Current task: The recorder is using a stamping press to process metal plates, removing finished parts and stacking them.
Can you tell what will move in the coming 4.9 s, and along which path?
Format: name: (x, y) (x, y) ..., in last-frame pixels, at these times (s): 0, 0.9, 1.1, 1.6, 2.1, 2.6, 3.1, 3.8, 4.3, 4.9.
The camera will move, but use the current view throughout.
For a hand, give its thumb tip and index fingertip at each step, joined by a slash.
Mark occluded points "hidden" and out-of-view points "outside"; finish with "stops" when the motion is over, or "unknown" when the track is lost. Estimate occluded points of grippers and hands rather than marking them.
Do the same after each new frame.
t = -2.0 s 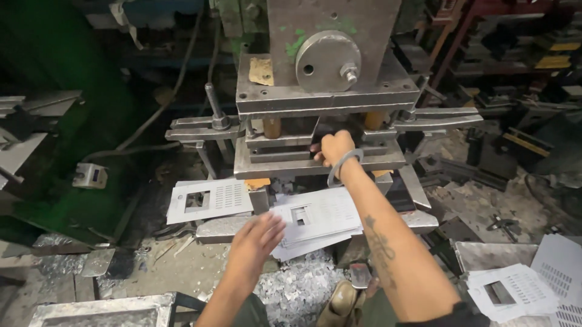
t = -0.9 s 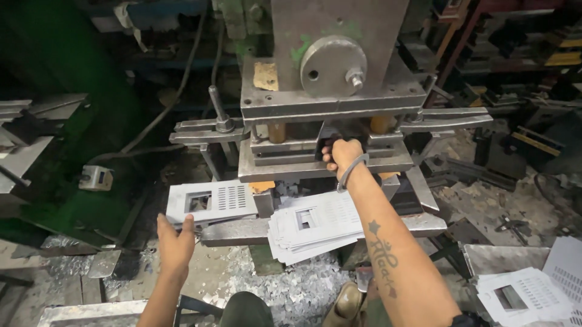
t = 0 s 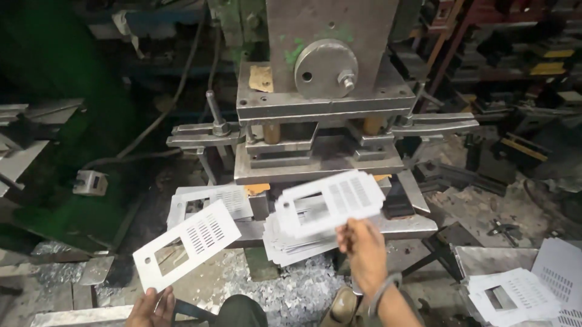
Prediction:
grey slotted metal plate: (329, 202) (311, 222) (311, 222) (311, 222) (311, 222) (311, 222) hidden hidden hidden hidden
grey slotted metal plate: (186, 246) (328, 138) (332, 140) (332, 140) (334, 140) (315, 157) (327, 220) (313, 221) stops
grey slotted metal plate: (209, 201) (209, 201) (209, 201) (209, 201) (202, 208) (188, 247) (259, 212) (332, 138) stops
left hand: (150, 288)/(154, 288) (254, 249)/(262, 247) (205, 300)/(206, 288) (168, 237)/(165, 235) (172, 227)/(156, 230) (156, 287)/(162, 285) (206, 241)/(216, 234) (219, 264)/(227, 258) (167, 234)/(154, 234) (165, 235)/(156, 236)
right hand: (352, 219)/(344, 223) (322, 149)/(313, 151) (330, 152)/(323, 149) (328, 150)/(321, 151) (328, 150)/(324, 148) (330, 160)/(326, 166) (334, 243)/(326, 256) (328, 148)/(321, 150) stops

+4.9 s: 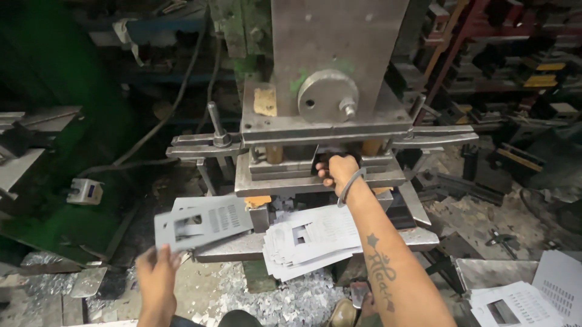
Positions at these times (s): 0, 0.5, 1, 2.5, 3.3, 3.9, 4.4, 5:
grey slotted metal plate: (337, 150) (318, 167) (326, 232) (312, 232) (312, 232) hidden hidden hidden
grey slotted metal plate: (203, 224) (191, 258) (263, 222) (335, 150) (334, 151) (328, 232) (316, 231) (316, 231)
grey slotted metal plate: hidden (195, 218) (195, 218) (208, 216) (197, 240) (254, 224) (336, 148) (335, 150)
left hand: (167, 245)/(157, 245) (162, 296)/(166, 292) (208, 251)/(218, 247) (187, 230)/(175, 231) (169, 277)/(174, 279) (203, 258)/(213, 252) (276, 227)/(287, 227) (163, 249)/(157, 250)
right hand: (331, 164)/(322, 160) (333, 165)/(332, 170) (339, 249)/(331, 257) (323, 157)/(321, 163) (331, 155)/(328, 157) (333, 258)/(327, 267) (327, 154)/(321, 159) (329, 161)/(324, 159)

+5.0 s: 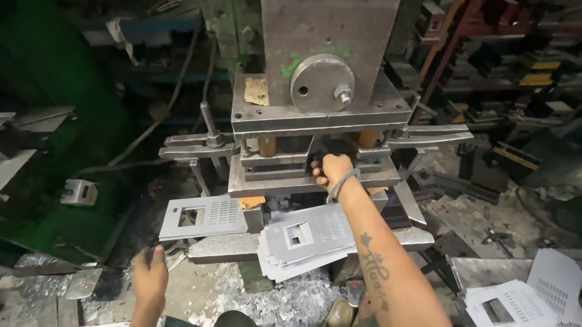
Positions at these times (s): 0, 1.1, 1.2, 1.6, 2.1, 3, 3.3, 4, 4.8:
grey slotted metal plate: (330, 150) (328, 152) (317, 180) (315, 232) (311, 235) (311, 235) (311, 235) (311, 235) hidden
grey slotted metal plate: (204, 216) (189, 246) (184, 263) (229, 237) (331, 160) (331, 156) (332, 156) (311, 169) (307, 232)
grey slotted metal plate: hidden (195, 219) (195, 219) (195, 219) (195, 219) (204, 222) (205, 221) (188, 258) (312, 188)
left hand: (157, 251)/(151, 252) (156, 285)/(164, 282) (147, 305)/(155, 301) (178, 273)/(190, 265) (272, 219)/(284, 212) (166, 236)/(151, 238) (172, 228)/(166, 231) (155, 298)/(164, 296) (267, 197)/(278, 195)
right hand: (324, 161)/(320, 159) (328, 158)/(325, 157) (337, 185)/(333, 190) (335, 252)/(330, 263) (322, 162)/(316, 167) (325, 160)/(320, 164) (326, 163)/(322, 163) (328, 167)/(326, 171) (325, 212)/(315, 210)

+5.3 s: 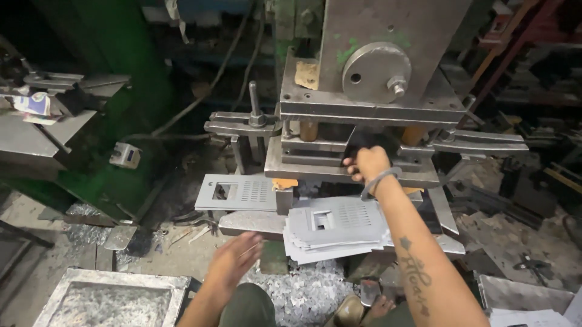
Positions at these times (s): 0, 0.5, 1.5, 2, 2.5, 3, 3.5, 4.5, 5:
grey slotted metal plate: (371, 143) (372, 145) (373, 146) (338, 221) stops
grey slotted metal plate: (236, 193) (236, 193) (238, 192) (226, 202) (342, 187) (372, 140) (375, 143) (374, 146) (362, 189)
grey slotted metal plate: hidden hidden hidden (231, 188) (231, 188) (231, 188) (231, 188) (235, 193) (216, 223)
left hand: (244, 236)/(254, 235) (192, 215)/(192, 217) (205, 196)/(196, 199) (184, 217)/(193, 215) (290, 188)/(297, 185) (260, 221)/(268, 220) (193, 221)/(197, 222) (198, 213)/(194, 214) (178, 262)/(186, 260)
right hand: (361, 152)/(354, 156) (361, 158)/(356, 155) (365, 150)/(361, 148) (362, 244)/(353, 253) (353, 222)/(341, 217) (359, 151)/(353, 150) (366, 151)/(363, 150) (367, 156)/(362, 152) (383, 212)/(378, 218)

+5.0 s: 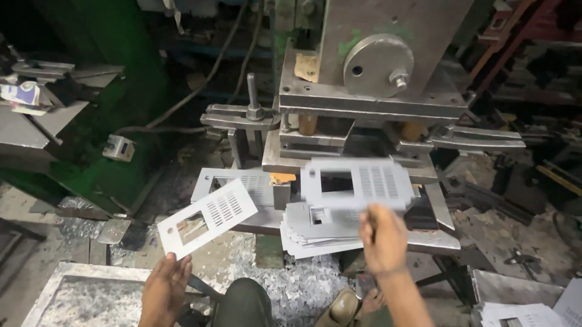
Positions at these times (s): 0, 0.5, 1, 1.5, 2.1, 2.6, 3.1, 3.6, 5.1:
grey slotted metal plate: (356, 183) (333, 216) (333, 216) (333, 216) (333, 216) (333, 216) hidden hidden hidden
grey slotted metal plate: (207, 218) (346, 174) (371, 140) (371, 139) (368, 142) (371, 142) (353, 228) (339, 217) (339, 217)
grey slotted metal plate: (232, 182) (232, 182) (232, 182) (232, 182) (227, 193) (196, 212) (308, 198) (374, 138) (370, 145)
left hand: (170, 257)/(178, 255) (294, 188)/(303, 190) (248, 230)/(256, 228) (184, 211)/(188, 212) (181, 206)/(189, 212) (145, 238)/(155, 238) (241, 211)/(253, 210) (283, 197)/(293, 197) (154, 252)/(160, 251)
right hand: (376, 206)/(371, 212) (356, 211)/(346, 205) (363, 146)/(357, 149) (361, 146)/(354, 148) (362, 153)/(356, 149) (366, 152)/(363, 150) (353, 238)/(343, 246) (362, 144)/(352, 147) (365, 155)/(358, 151)

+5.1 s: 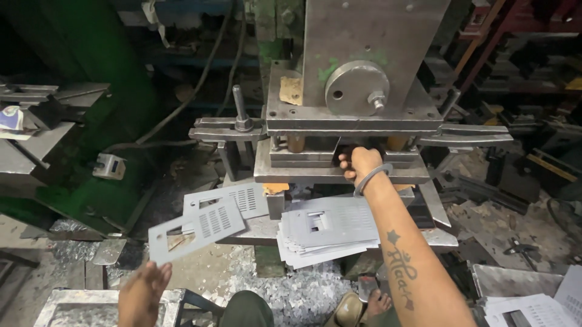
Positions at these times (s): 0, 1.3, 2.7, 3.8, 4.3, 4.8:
grey slotted metal plate: (359, 145) (329, 220) (329, 220) (329, 220) (329, 220) hidden
grey slotted metal plate: (229, 198) (347, 160) (359, 143) (358, 143) (345, 173) (329, 220)
grey slotted metal plate: hidden (228, 205) (222, 206) (217, 212) (206, 224) (215, 206)
left hand: (149, 266)/(155, 264) (292, 188)/(301, 187) (179, 225)/(181, 226) (180, 241)/(182, 246) (159, 252)/(167, 257) (178, 244)/(189, 245)
right hand: (355, 156)/(348, 152) (357, 159)/(346, 165) (350, 153)/(346, 152) (352, 156)/(344, 153) (366, 187)/(355, 195) (355, 240)/(341, 250)

